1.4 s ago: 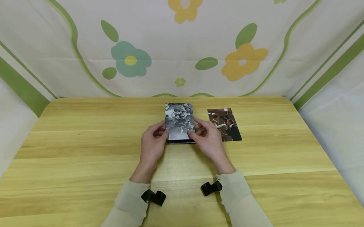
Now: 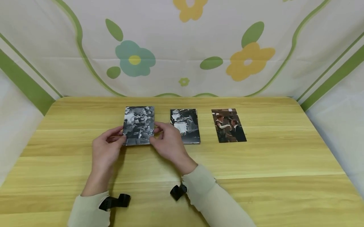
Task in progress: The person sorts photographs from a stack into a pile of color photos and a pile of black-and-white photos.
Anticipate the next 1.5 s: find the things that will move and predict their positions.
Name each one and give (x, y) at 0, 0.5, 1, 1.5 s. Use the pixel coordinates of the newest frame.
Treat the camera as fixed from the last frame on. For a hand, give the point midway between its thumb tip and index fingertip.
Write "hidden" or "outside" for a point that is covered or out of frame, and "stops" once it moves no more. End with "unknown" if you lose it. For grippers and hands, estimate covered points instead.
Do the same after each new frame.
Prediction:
left hand: (123, 132) (123, 133) (123, 131) (148, 128)
right hand: (151, 131) (149, 133) (148, 130) (183, 123)

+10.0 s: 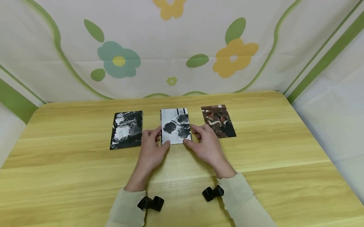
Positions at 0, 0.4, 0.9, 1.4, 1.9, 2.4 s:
left hand: (163, 134) (163, 134) (163, 132) (159, 127) stops

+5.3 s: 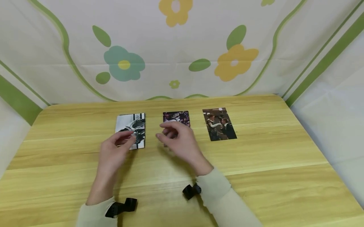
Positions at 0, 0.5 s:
left hand: (133, 136) (157, 134)
right hand: (158, 132) (190, 127)

